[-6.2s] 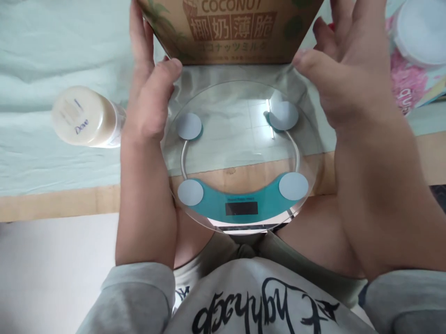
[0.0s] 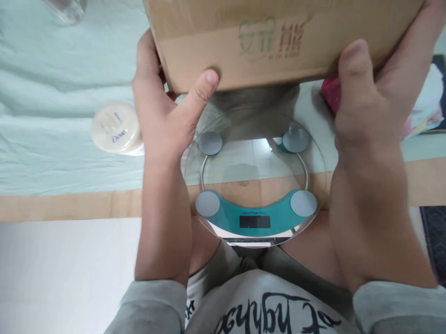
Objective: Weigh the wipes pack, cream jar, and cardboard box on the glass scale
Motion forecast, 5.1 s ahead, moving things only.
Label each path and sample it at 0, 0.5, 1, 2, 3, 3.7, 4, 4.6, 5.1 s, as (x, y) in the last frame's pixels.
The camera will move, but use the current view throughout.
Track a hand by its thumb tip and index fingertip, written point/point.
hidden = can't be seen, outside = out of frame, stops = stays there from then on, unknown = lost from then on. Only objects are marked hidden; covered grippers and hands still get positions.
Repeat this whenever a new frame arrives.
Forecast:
brown cardboard box: (275, 39) (250, 66) stops
pink and blue wipes pack: (427, 104) (427, 104) (373, 99) (278, 184) (272, 170) (274, 169) (271, 166) (377, 122) (377, 122)
left hand: (199, 118)/(168, 28) (195, 103)/(188, 79) (206, 108)/(190, 121) (207, 104)/(188, 119) (222, 105)/(190, 139) (263, 144)/(239, 151) (253, 162)/(255, 136) (199, 120)/(176, 137) (199, 124)/(179, 140)

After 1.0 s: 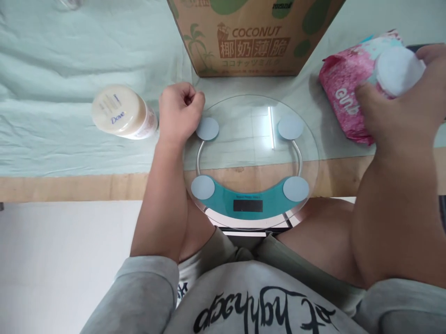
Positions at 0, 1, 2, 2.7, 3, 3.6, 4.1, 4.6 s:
pink and blue wipes pack: (366, 82) (259, 149) (264, 152) (266, 154) (264, 151) (368, 107) stops
left hand: (204, 95)/(188, 107) (205, 91)/(186, 106) (214, 81)/(184, 119) (256, 125)/(232, 134) (245, 142)/(248, 119) (196, 105)/(174, 123) (195, 108)/(176, 125) (113, 82)/(66, 78)
right hand: (352, 98)/(384, 68) (270, 167)/(255, 106) (285, 125)/(277, 123) (274, 125)/(282, 127) (287, 112)/(293, 119) (333, 80)/(347, 113) (312, 85)/(333, 116) (264, 183)/(242, 143)

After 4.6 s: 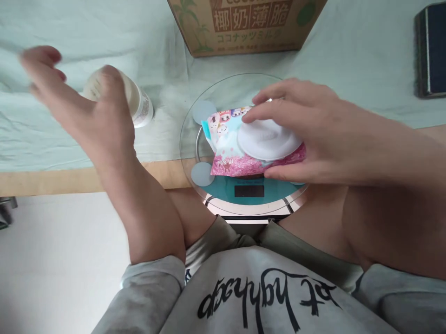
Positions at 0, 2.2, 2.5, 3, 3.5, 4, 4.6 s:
left hand: (103, 68)/(53, 64) (192, 75)/(180, 100) (162, 124)/(153, 137) (177, 141)/(166, 155) (189, 226)/(182, 227) (192, 226)/(204, 215) (184, 227)/(200, 209)
right hand: (265, 163)/(241, 121) (423, 18)/(384, 40) (333, 92)/(373, 124) (349, 202)/(356, 209) (304, 196)/(317, 191) (304, 218)/(296, 201) (306, 226)/(298, 205)

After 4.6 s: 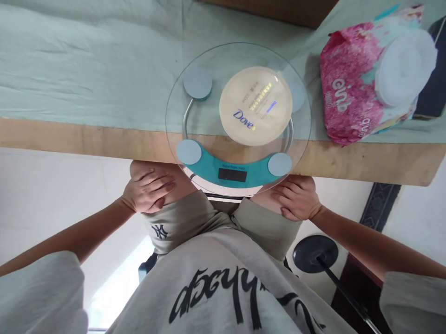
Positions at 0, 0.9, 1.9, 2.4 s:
left hand: (163, 200)/(180, 185) (165, 199)/(177, 188) (176, 201)/(189, 195) (226, 203)/(222, 201)

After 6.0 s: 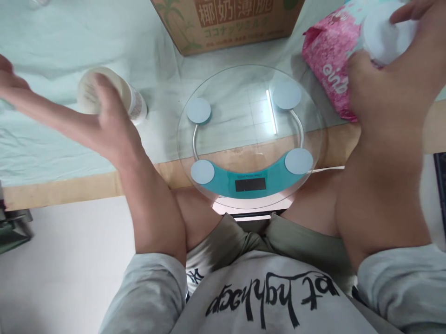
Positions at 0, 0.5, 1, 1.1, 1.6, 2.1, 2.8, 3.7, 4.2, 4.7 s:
pink and blue wipes pack: (352, 56) (307, 83) (255, 115) (247, 124) (249, 120) (249, 120) (249, 120) (243, 119) (308, 91) (387, 56)
Dove cream jar: (114, 94) (114, 94) (114, 94) (114, 94) (114, 94) (114, 94) (114, 94) (114, 94) (107, 94) (151, 102)

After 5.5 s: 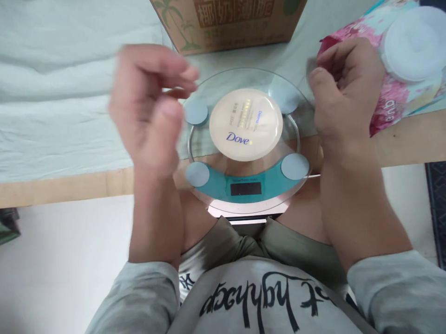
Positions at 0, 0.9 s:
left hand: (190, 115)/(181, 88) (247, 157)/(238, 89)
right hand: (307, 80)/(310, 70) (292, 92)/(298, 92)

